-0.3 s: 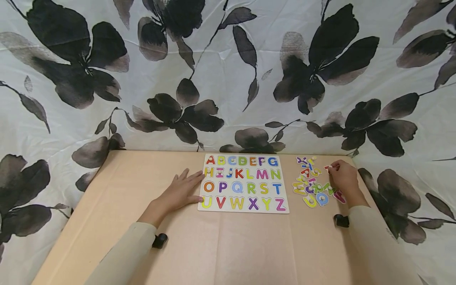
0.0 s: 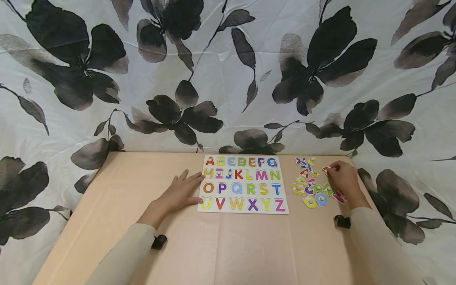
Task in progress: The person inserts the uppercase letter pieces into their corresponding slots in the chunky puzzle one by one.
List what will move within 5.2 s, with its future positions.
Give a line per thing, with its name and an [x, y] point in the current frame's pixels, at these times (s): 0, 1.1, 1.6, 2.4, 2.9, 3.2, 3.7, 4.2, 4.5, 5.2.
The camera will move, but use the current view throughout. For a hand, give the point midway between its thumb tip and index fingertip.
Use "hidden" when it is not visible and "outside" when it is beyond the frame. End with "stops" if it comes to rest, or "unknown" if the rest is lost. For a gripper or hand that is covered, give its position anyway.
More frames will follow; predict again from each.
red letter K piece: [327, 170] [283, 170] [250, 169] [237, 175] stops
right hand: [331, 169] [284, 168] [250, 169] [234, 175] [235, 176] [234, 175] [256, 165] [297, 158] [309, 158] [312, 161]

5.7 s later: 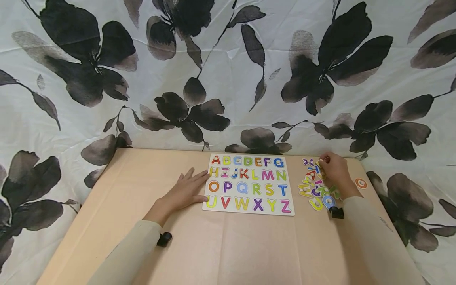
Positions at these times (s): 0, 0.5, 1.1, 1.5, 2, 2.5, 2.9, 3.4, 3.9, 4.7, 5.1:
yellow-green letter L piece: [319, 162] [316, 162] [290, 165] [271, 166] [257, 172] stops
right hand: [321, 161] [316, 161] [290, 166] [270, 168] [255, 172] [252, 175] [249, 174] [260, 168] [286, 166] [341, 186] [348, 196]

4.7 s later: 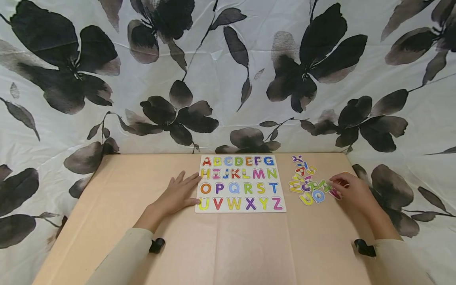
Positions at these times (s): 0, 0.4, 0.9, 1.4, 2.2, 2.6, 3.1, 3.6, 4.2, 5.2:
magenta letter M piece: [335, 193] [335, 192] [336, 191] [327, 183] [290, 172] [273, 168] [259, 169] stops
right hand: [330, 184] [337, 193] [338, 193] [329, 186] [290, 174] [273, 169] [258, 170] [254, 174] [258, 173] [318, 178]

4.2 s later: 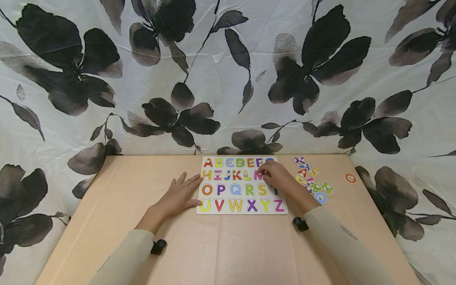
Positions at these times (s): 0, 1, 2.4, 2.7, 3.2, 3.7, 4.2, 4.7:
green letter N piece: [327, 188] [327, 188] [325, 183] [316, 180] [292, 175] [275, 173] stops
right hand: [259, 176] [320, 181] [328, 185] [319, 179] [295, 175] [277, 172] [272, 175] [272, 175]

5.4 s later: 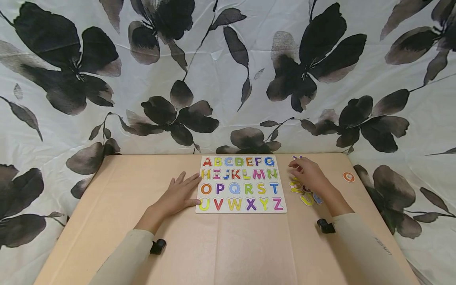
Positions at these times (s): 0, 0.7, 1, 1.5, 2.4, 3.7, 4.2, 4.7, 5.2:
orange letter O piece: [348, 177] [348, 175] [347, 175] [347, 175] [328, 173] [248, 172] [226, 179] [206, 187] [206, 187]
right hand: [290, 170] [339, 166] [347, 169] [349, 176] [329, 172] [246, 171] [222, 178] [205, 184] [202, 187]

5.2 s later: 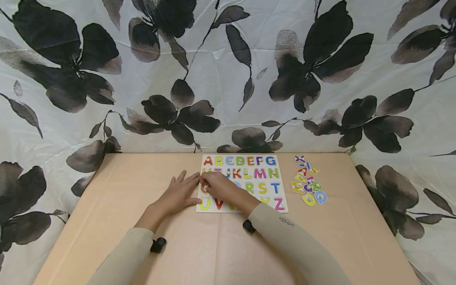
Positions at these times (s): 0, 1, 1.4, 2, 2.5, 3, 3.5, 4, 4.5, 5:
purple letter P piece: [308, 188] [308, 188] [308, 188] [308, 188] [308, 188] [305, 186] [288, 179] [261, 180] [233, 184] [219, 189]
right hand: [202, 186] [232, 178] [259, 178] [302, 182] [307, 190] [305, 186] [287, 180] [259, 180] [231, 183] [218, 187]

